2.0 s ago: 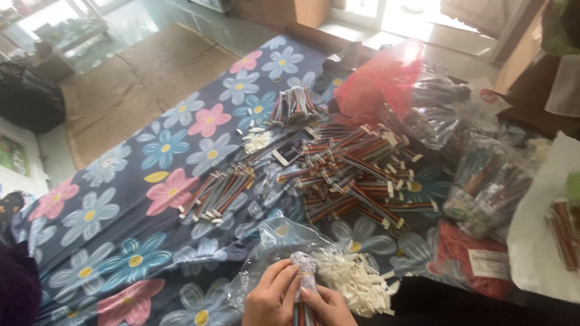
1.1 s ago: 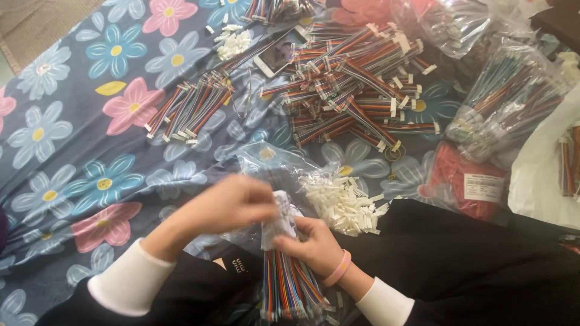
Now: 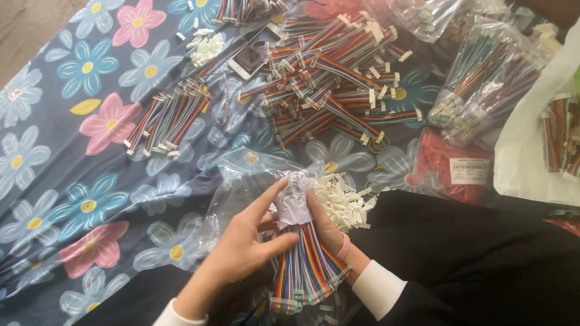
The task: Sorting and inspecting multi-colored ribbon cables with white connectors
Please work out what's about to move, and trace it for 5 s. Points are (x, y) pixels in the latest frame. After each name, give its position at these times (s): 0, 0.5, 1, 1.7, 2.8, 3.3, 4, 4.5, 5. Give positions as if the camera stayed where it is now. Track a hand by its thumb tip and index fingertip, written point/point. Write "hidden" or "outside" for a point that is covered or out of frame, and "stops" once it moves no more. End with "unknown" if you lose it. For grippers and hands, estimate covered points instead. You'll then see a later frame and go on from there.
bundle of rainbow ribbon cables: (305, 249) (307, 261) (316, 242) (315, 247) (309, 266) (312, 260) (314, 284) (309, 293) (330, 279)
bundle of teal and multicolored ribbon cables: hidden (257, 265) (257, 265) (257, 265) (257, 265) (270, 260) (267, 270) (270, 282) (289, 265)
crumpled white paper wrapper: (292, 199) (254, 165) (204, 320) (218, 318) (160, 259) (263, 315) outside hidden hidden
crumpled printed paper wrapper: hidden (255, 223) (255, 223) (255, 223) (203, 198) hidden hidden hidden hidden
clear plastic bag: (243, 199) (243, 199) (243, 199) (243, 199) (243, 199) (243, 199) (243, 199) (245, 224) (238, 199)
left hand: (298, 241)/(285, 176) (228, 142)/(237, 146) (245, 252)/(237, 249) (256, 241)/(241, 245) (169, 199)/(156, 211) (261, 281)/(254, 300) (275, 291)/(276, 302) (278, 303)/outside (299, 292)/(259, 279)
right hand: (289, 206)/(263, 191) (290, 235)/(254, 205) (297, 223)/(291, 223) (293, 234)/(298, 229) (287, 254)/(290, 242) (291, 252)/(296, 244) (306, 275)/(297, 276) (307, 297)/(296, 301) (338, 275)/(305, 274)

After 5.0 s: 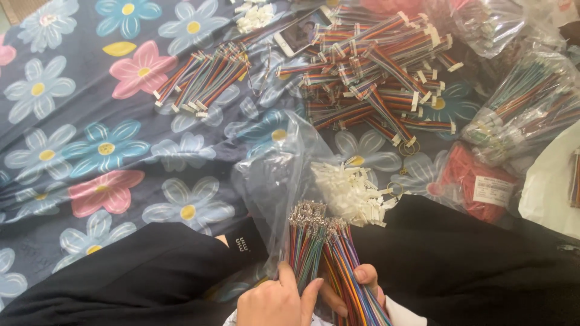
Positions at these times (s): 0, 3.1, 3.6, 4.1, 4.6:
bundle of rainbow ribbon cables: (349, 276) hidden hidden (383, 283) (326, 277)
bundle of teal and multicolored ribbon cables: (306, 255) hidden hidden (343, 274) (278, 258)
crumpled white paper wrapper: hidden (195, 295) (275, 299) outside (263, 297)
crumpled printed paper wrapper: hidden (210, 320) (290, 277) (308, 303) (267, 280)
clear plastic bag: (276, 181) (265, 224) (279, 214) (273, 218) (257, 210)
left hand: (316, 284)/(276, 264) (215, 233)/(228, 238) (293, 242)/(286, 211) (301, 262)/(293, 265) (260, 252)/(260, 261)

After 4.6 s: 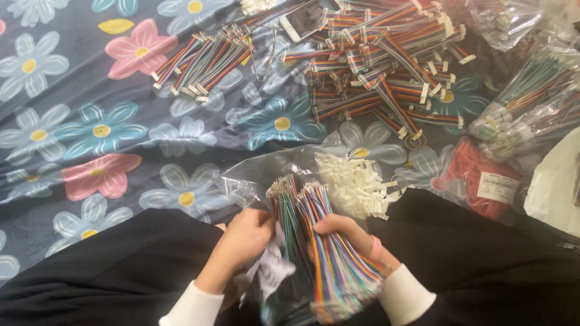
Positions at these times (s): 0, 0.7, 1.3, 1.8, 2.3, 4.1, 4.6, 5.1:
bundle of rainbow ribbon cables: (333, 254) (325, 241) (312, 230) (304, 235) hidden hidden hidden (318, 236)
bundle of teal and multicolored ribbon cables: (290, 231) (281, 226) (281, 226) (281, 226) hidden hidden hidden (288, 217)
crumpled white paper wrapper: (270, 270) (248, 266) (220, 251) (233, 238) hidden hidden hidden hidden
crumpled printed paper wrapper: (275, 254) (264, 239) (240, 222) (251, 219) hidden hidden hidden hidden
clear plastic bag: (267, 186) (269, 157) stops
left hand: (269, 227)/(268, 236) (260, 212)/(260, 220) (241, 187)/(241, 196) (247, 188)/(254, 204) unknown
right hand: (334, 233)/(315, 234) (298, 223)/(317, 212) (306, 198)/(331, 221) (329, 191)/(347, 223) (393, 221)/(380, 202) unknown

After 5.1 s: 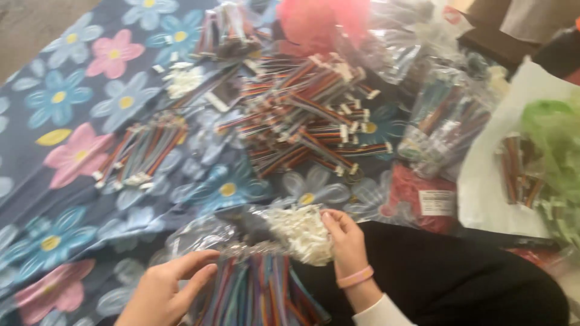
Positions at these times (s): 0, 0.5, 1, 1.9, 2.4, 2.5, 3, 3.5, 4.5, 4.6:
bundle of rainbow ribbon cables: (279, 290) (266, 288) (265, 284) (272, 280) (256, 284) (253, 285) (246, 284) (237, 292) (214, 301) (214, 301)
bundle of teal and multicolored ribbon cables: (231, 292) (225, 286) (225, 284) (211, 287) (206, 287) (199, 285) (196, 285) (182, 296) (166, 302) (166, 302)
handful of white connectors: hidden hidden hidden hidden hidden hidden hidden (313, 218) (326, 224) (324, 229)
left hand: (210, 275)/(214, 259) (249, 277)/(217, 241) (245, 273)/(211, 226) (205, 258)/(181, 241) (275, 286)/(274, 266) (267, 285)/(270, 264) (279, 298)/(274, 256) (272, 304)/(262, 260) (201, 285)/(204, 296) (183, 292)/(191, 298)
right hand: (327, 218)/(322, 216) (296, 243)/(295, 234) (291, 240)/(290, 222) (300, 233)/(298, 221) (304, 229)/(304, 228) (303, 227)/(303, 228) (298, 214)/(294, 186) (316, 189)/(314, 184) (327, 201)/(319, 190) (324, 200)/(315, 194)

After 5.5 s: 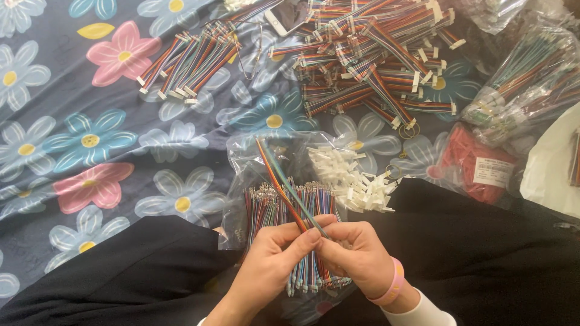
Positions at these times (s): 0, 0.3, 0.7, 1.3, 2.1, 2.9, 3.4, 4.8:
single rainbow ribbon cable: (290, 195) (286, 196) (284, 226) (297, 246) (322, 252) (332, 256) (331, 254) (331, 248)
left hand: (315, 237)/(333, 224) (305, 218)/(318, 219) (268, 197)/(282, 194) (296, 206)/(308, 199) (302, 215)/(306, 202) (312, 228)/(331, 208) (318, 218)/(334, 213) (301, 197)/(317, 175)
right hand: (318, 243)/(310, 248) (313, 251)/(315, 265) (317, 277)/(303, 277) (319, 311)/(308, 293) (316, 254)/(316, 274) (323, 259)/(326, 280) (322, 254)/(326, 277) (327, 258)/(333, 280)

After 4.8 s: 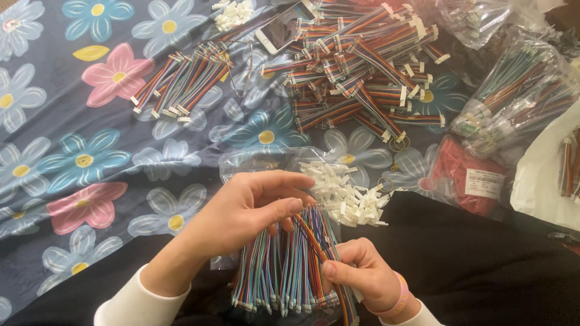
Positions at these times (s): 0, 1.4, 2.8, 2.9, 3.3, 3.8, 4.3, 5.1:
single rainbow ribbon cable: (328, 258) (299, 219) (309, 273) (308, 277) (307, 277) (307, 276) (310, 274) (312, 270)
left hand: (297, 209)/(312, 187) (294, 202)/(308, 204) (331, 251)/(327, 263) (332, 258)/(342, 257) (333, 251)/(342, 252) (334, 250)/(341, 256) (336, 247)/(344, 253) (332, 246)/(337, 257)
right hand: (324, 269)/(330, 291) (319, 274)/(320, 288) (334, 235)/(328, 235) (342, 241)/(330, 237) (337, 242)/(330, 237) (340, 240)/(330, 237) (341, 236)/(333, 231) (344, 232)/(329, 228)

